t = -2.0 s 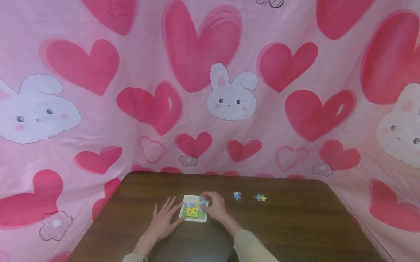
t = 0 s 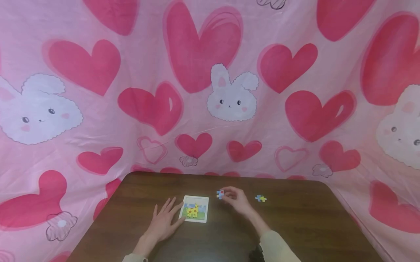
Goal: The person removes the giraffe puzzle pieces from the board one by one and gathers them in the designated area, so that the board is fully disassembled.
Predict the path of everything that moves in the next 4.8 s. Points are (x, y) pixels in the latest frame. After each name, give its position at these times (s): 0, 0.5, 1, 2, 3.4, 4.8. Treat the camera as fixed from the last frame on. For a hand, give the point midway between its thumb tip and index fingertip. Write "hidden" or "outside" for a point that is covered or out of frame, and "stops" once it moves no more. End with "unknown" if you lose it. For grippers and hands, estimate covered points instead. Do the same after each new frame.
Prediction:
blue puzzle piece with red spot: (220, 194) (244, 194) (273, 197) (287, 200) stops
right hand: (221, 196) (246, 194) (276, 199) (290, 202) (240, 197) (194, 209)

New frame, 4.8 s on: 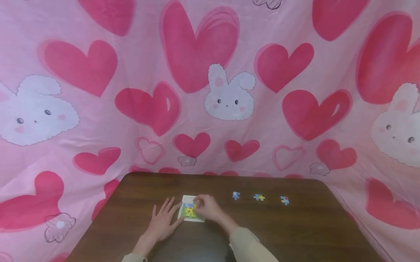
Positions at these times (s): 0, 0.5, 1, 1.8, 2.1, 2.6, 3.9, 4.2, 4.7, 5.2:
blue puzzle piece with yellow and green corner: (186, 206) (187, 206) (187, 206) (187, 205) (187, 205) (187, 205) (187, 205) (187, 204) (188, 204) (195, 201)

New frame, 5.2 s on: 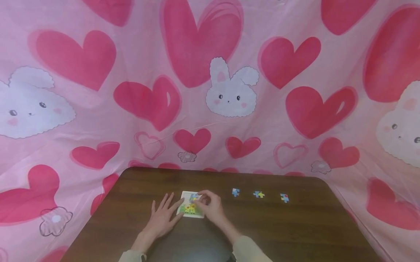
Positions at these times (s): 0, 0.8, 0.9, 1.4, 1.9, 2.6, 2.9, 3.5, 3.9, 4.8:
blue puzzle piece with yellow and green corner: (194, 197) (230, 206) (232, 207) (235, 210) (236, 211) (236, 215) stops
right hand: (194, 201) (232, 210) (234, 210) (238, 213) (239, 215) (238, 219) (237, 217) (207, 207) (194, 205) (190, 207)

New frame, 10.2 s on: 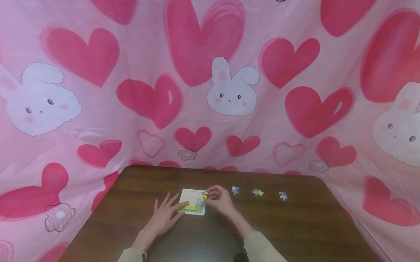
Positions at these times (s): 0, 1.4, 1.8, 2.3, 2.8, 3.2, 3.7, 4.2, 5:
yellow spotted giraffe puzzle piece: (204, 196) (263, 214) stops
right hand: (205, 199) (266, 217) (265, 219) (246, 208) (208, 205) (200, 205) stops

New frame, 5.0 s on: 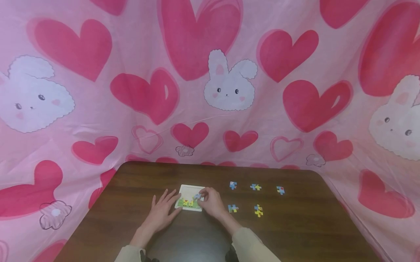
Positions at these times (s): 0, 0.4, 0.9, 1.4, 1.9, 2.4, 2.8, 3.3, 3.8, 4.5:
light blue puzzle piece: (198, 197) (199, 196) (208, 192) (227, 194) (253, 201) (278, 206) (285, 210) stops
right hand: (197, 199) (197, 199) (209, 195) (228, 197) (255, 204) (280, 210) (287, 213) (288, 213) (264, 206) (190, 207)

